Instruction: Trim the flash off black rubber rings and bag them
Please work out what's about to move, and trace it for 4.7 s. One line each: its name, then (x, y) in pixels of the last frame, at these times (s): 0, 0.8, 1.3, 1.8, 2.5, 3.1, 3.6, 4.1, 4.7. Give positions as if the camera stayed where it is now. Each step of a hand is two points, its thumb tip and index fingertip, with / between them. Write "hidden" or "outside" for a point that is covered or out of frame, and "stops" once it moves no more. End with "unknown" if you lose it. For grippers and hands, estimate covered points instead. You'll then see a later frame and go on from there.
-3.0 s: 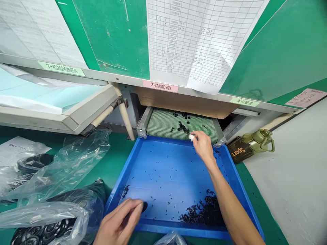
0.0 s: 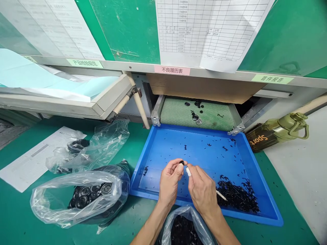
white-handled trimming knife: (219, 193) hidden hidden (207, 170) (211, 163) (214, 157) hidden hidden hidden
small black rubber ring: (182, 163) (176, 167) hidden hidden hidden hidden hidden hidden hidden
large black rubber ring: (199, 122) (199, 122) (199, 122) (189, 158) (194, 238) (174, 172) (152, 173) (146, 235) (158, 209)
large black rubber ring: (195, 118) (195, 118) (195, 118) (195, 118) (195, 118) (195, 118) (194, 137) (190, 179) (180, 184)
left hand: (182, 164)/(182, 161) (176, 165)/(176, 164) (186, 211)/(194, 216) unknown
right hand: (192, 173)/(186, 165) (205, 162)/(197, 157) (203, 153)/(197, 151) (194, 155)/(191, 154) (192, 181)/(186, 175) (198, 148)/(192, 145) (198, 134)/(194, 133) (193, 173)/(192, 167) (187, 183)/(179, 177)

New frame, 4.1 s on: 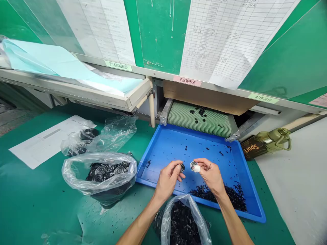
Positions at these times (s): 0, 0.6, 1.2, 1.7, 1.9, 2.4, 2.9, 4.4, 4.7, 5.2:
white-handled trimming knife: hidden hidden hidden hidden hidden hidden (207, 164) hidden (220, 189) (223, 201)
large black rubber ring: (181, 167) (179, 165) (185, 164) (189, 167) (189, 168) (186, 174) hidden hidden hidden hidden
large black rubber ring: (193, 165) (185, 169) (191, 168) (196, 171) (195, 171) (187, 175) hidden hidden hidden hidden
left hand: (181, 165)/(183, 163) (183, 167)/(182, 162) (188, 167)/(186, 160) (192, 172)/(192, 163) (191, 174)/(193, 163) (180, 182)/(188, 169) unknown
right hand: (194, 166)/(192, 162) (188, 173)/(182, 168) (196, 165)/(190, 159) (198, 169)/(192, 167) (196, 170)/(191, 168) (197, 169)/(190, 168) (195, 157)/(190, 153) (196, 173)/(186, 164) (197, 176)/(187, 168) (197, 178)/(187, 171)

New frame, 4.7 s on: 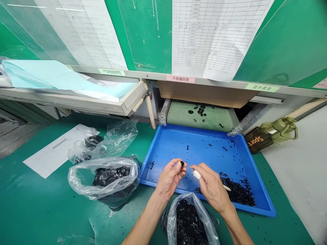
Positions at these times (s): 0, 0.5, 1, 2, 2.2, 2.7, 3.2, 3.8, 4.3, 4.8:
white-handled trimming knife: (223, 186) (226, 197) (225, 194) (221, 189) (220, 187) (219, 190) hidden hidden hidden hidden
small black rubber ring: hidden hidden hidden (196, 143) (196, 143) (196, 143) (196, 143) (198, 142) (182, 160) (179, 160)
left hand: (182, 163)/(181, 162) (184, 165)/(183, 162) (183, 166)/(181, 163) (183, 168)/(179, 168) (182, 168)/(179, 164) (184, 170)/(180, 167) (185, 164)/(183, 160) (183, 160)/(181, 159) (181, 159)/(184, 158) (179, 161)/(181, 158)
right hand: (199, 173)/(188, 167) (198, 176)/(188, 169) (196, 176)/(187, 169) (194, 175)/(187, 171) (193, 175)/(186, 172) (193, 175)/(187, 176) (192, 168)/(185, 168) (200, 143)/(196, 142) (188, 162)/(183, 161) (195, 167)/(186, 157)

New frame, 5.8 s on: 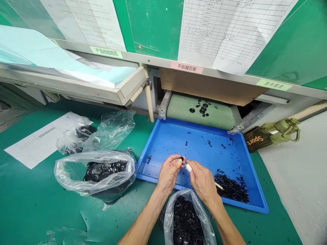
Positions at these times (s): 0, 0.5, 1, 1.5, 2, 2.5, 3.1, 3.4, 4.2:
white-handled trimming knife: (216, 184) (210, 189) hidden hidden hidden (213, 177) (190, 153) hidden hidden
small black rubber ring: hidden hidden (194, 147) (194, 147) (194, 147) (194, 147) (194, 147) (194, 147) (186, 157)
left hand: (182, 161)/(180, 158) (183, 158)/(180, 157) (183, 154)/(181, 153) (183, 151)/(185, 149) (184, 155)/(185, 153) (185, 156)/(185, 153) (184, 156)/(183, 154) (184, 155)/(183, 154) (189, 158)/(188, 154)
right hand: (193, 170)/(185, 165) (189, 165)/(182, 165) (214, 126)/(209, 121) (191, 150)/(186, 148) (196, 164)/(189, 156) (191, 162)/(187, 161) (192, 160)/(188, 162) (202, 153)/(197, 150) (200, 163)/(191, 154)

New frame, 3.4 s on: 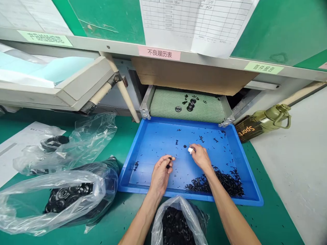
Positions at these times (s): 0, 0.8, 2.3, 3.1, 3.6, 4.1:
white-handled trimming knife: hidden hidden (184, 155) (215, 115) hidden hidden
small black rubber ring: (185, 146) (177, 158) (176, 159) hidden hidden hidden
small black rubber ring: hidden hidden hidden hidden (193, 105) (174, 159)
left hand: (172, 158)/(172, 156) (177, 162)/(177, 157) (177, 162)/(176, 158) (168, 155)/(169, 154) (167, 154)/(169, 152) (172, 159)/(174, 156)
right hand: (194, 151)/(189, 149) (190, 165)/(180, 156) (188, 160)/(184, 166) (200, 103)/(195, 101) (198, 109)/(191, 107) (178, 159)/(173, 156)

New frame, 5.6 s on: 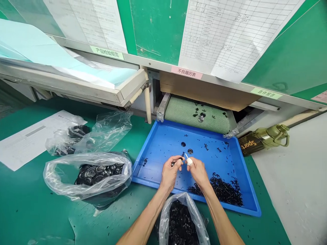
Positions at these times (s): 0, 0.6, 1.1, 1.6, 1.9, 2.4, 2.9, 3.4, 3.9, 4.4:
white-handled trimming knife: (186, 156) (218, 122) (198, 138) hidden hidden hidden (217, 191) (215, 193) (186, 162) hidden
small black rubber ring: (180, 160) (187, 163) hidden hidden hidden hidden hidden hidden hidden hidden
small black rubber ring: hidden hidden (190, 142) (187, 161) (186, 160) (184, 158) (184, 159) (185, 159) (183, 159) (181, 159)
left hand: (182, 159)/(181, 157) (189, 165)/(191, 166) (180, 152)/(183, 153) (187, 162)/(187, 158) (187, 162)/(186, 158) (184, 159)/(184, 155) (185, 160)/(182, 157) (187, 162)/(184, 158) (186, 160)/(183, 158) (182, 156)/(182, 154)
right hand: (190, 163)/(185, 166) (204, 112)/(199, 109) (195, 141)/(190, 140) (198, 165)/(189, 153) (198, 170)/(190, 162) (196, 171)/(188, 162) (195, 172)/(186, 162) (193, 171)/(187, 162) (191, 168)/(184, 169) (226, 132)/(222, 130)

